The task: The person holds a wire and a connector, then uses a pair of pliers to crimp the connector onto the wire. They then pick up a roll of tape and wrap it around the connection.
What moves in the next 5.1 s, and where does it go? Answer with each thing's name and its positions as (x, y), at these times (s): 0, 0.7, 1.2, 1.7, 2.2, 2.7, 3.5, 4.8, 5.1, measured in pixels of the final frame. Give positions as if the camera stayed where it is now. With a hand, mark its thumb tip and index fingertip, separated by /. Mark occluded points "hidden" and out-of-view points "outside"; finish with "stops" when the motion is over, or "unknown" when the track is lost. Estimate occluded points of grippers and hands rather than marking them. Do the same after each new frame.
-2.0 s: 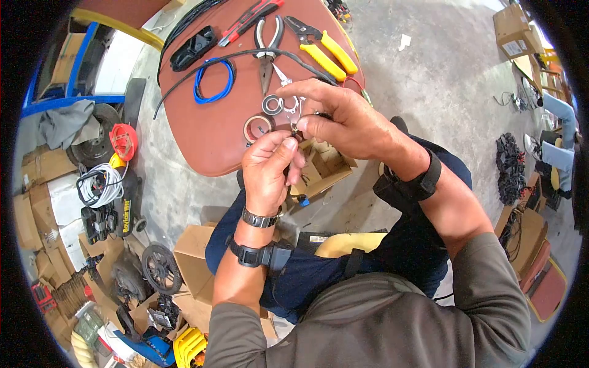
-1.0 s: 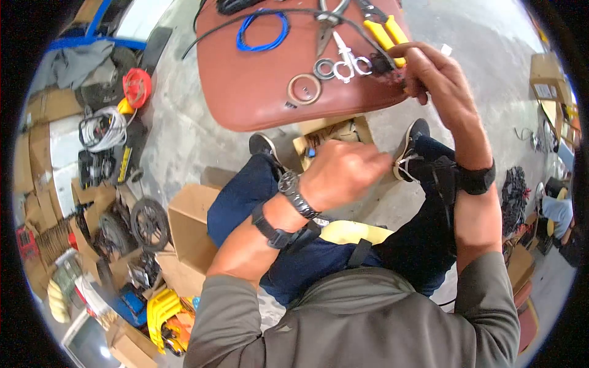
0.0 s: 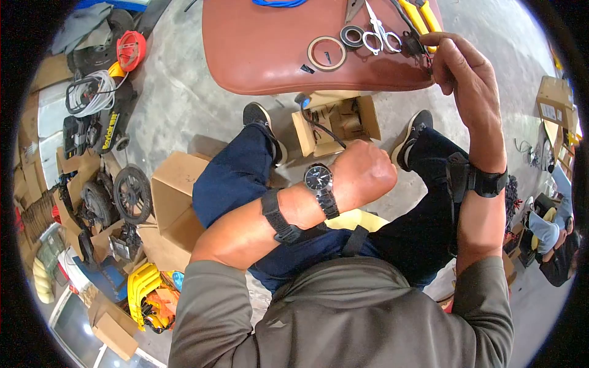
short black cable with blue connector and stripped wire ends: (327, 132) (374, 88) (386, 91) (388, 94) (385, 87) (384, 89) (382, 77) stops
left hand: (381, 175)/(375, 174) (372, 97)/(368, 90) (379, 101)/(375, 92) (382, 104)/(376, 97) (380, 97)/(375, 91) (379, 97)/(375, 93) (372, 77)/(380, 87) (380, 88)/(378, 93) (377, 80)/(377, 96)
right hand: (444, 41)/(423, 41) (418, 73)/(402, 51) (412, 72)/(400, 59) (406, 79)/(399, 58) (409, 78)/(400, 54) (404, 79)/(395, 48) (406, 79)/(398, 49) (409, 77)/(397, 47) (407, 82)/(398, 48)

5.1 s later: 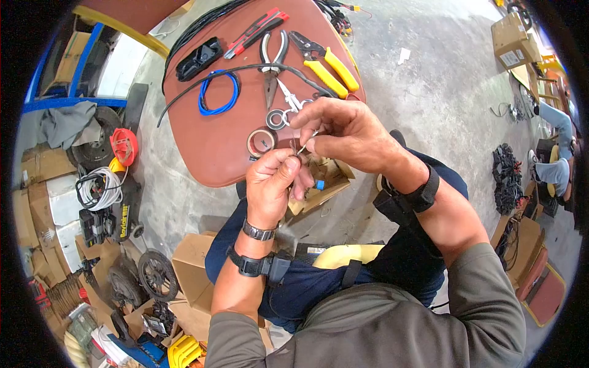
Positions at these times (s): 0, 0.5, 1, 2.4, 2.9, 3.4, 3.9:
left hand: (292, 156)/(302, 164) (299, 162)/(303, 160) (303, 166)/(305, 162) (293, 160)/(299, 156) (285, 156)/(294, 152) (292, 157)/(295, 152) (298, 159)/(299, 154)
right hand: (314, 147)/(294, 126) (307, 140)/(295, 125) (302, 142)/(291, 134) (308, 133)/(296, 128) (307, 136)/(292, 124) (305, 134)/(294, 115) (308, 131)/(297, 112)

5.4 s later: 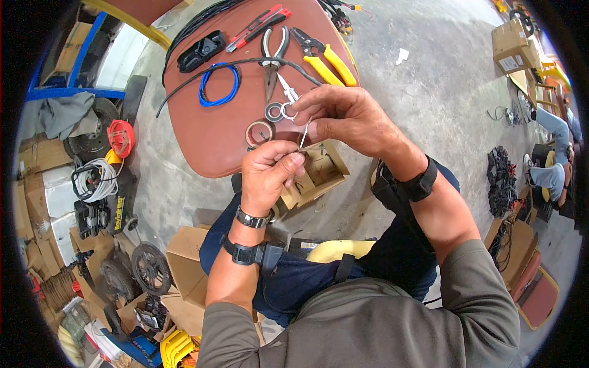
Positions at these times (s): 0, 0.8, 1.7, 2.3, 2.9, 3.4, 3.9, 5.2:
short black cable with blue connector and stripped wire ends: (300, 150) (306, 155) (307, 158) (311, 161) (314, 166) (315, 174) (310, 165) (291, 145)
left hand: (297, 155)/(298, 151) (305, 162)/(304, 156) (308, 165)/(306, 161) (312, 168)/(308, 163) (311, 175)/(309, 170) (312, 182)/(311, 177) (309, 174)/(306, 168) (285, 150)/(294, 152)
right hand: (313, 132)/(296, 109) (315, 133)/(301, 117) (324, 143)/(303, 132) (323, 147)/(302, 138) (325, 153)/(304, 145) (327, 153)/(312, 145) (316, 146)/(305, 141) (305, 141)/(287, 116)

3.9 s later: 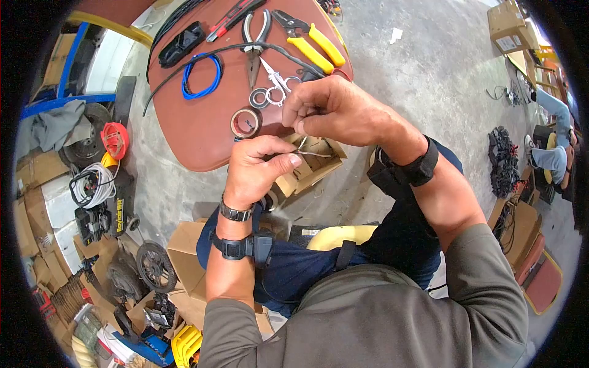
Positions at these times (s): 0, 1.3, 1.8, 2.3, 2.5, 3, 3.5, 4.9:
short black cable with blue connector and stripped wire ends: (298, 152) (275, 132) (283, 132) (280, 131) (278, 129) (282, 130) (285, 133) (277, 129)
left hand: (298, 161)/(295, 155) (270, 137)/(279, 139) (281, 137)/(285, 134) (277, 137)/(283, 134) (273, 135)/(283, 135) (274, 134)/(285, 137) (288, 140)/(285, 130) (273, 133)/(286, 133)
right hand: (303, 130)/(291, 126) (289, 126)/(268, 101) (293, 120)/(281, 106) (293, 121)/(275, 104) (293, 116)/(277, 97) (291, 114)/(285, 107) (293, 110)/(289, 108) (287, 127)/(281, 122)

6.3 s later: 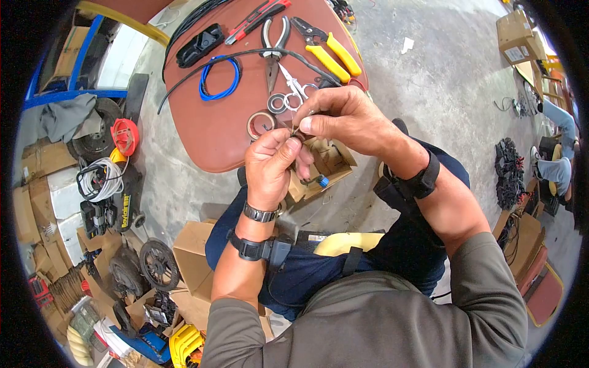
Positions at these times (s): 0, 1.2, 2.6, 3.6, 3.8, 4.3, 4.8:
right hand: (304, 124)/(297, 124) (311, 93)/(306, 114) (308, 132)/(307, 127) (308, 134)/(308, 132) (311, 136)/(311, 133) (312, 137)/(319, 136) (311, 127)/(321, 136)

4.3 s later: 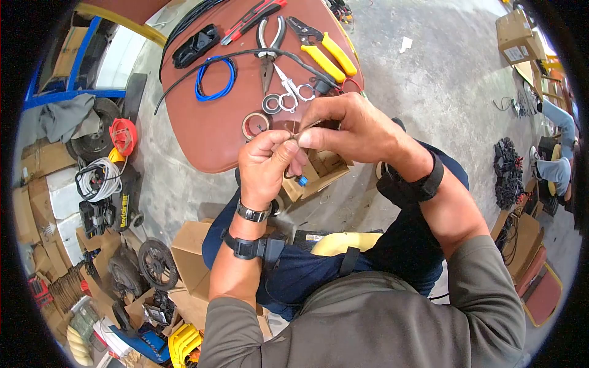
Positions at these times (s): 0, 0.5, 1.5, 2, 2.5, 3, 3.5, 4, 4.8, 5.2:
short black cable with blue connector and stripped wire ends: (294, 137) (295, 136) (295, 139) (297, 141) (294, 136) (295, 137) (305, 144) (300, 141) (297, 137) (304, 141)
left hand: (294, 142)/(297, 144) (294, 141)/(295, 140) (293, 145)/(295, 141) (296, 145)/(296, 142) (290, 138)/(298, 145) (294, 142)/(299, 146) (306, 149)/(304, 148) (304, 148)/(300, 145) (301, 143)/(296, 140) (306, 148)/(304, 141)
right hand: (305, 137)/(313, 137) (304, 128)/(315, 137) (309, 107)/(323, 128) (310, 121)/(319, 125) (313, 124)/(320, 119) (314, 103)/(310, 108) (310, 119)/(305, 120) (318, 121)/(301, 111) (318, 120)/(298, 100) (317, 120)/(304, 106)

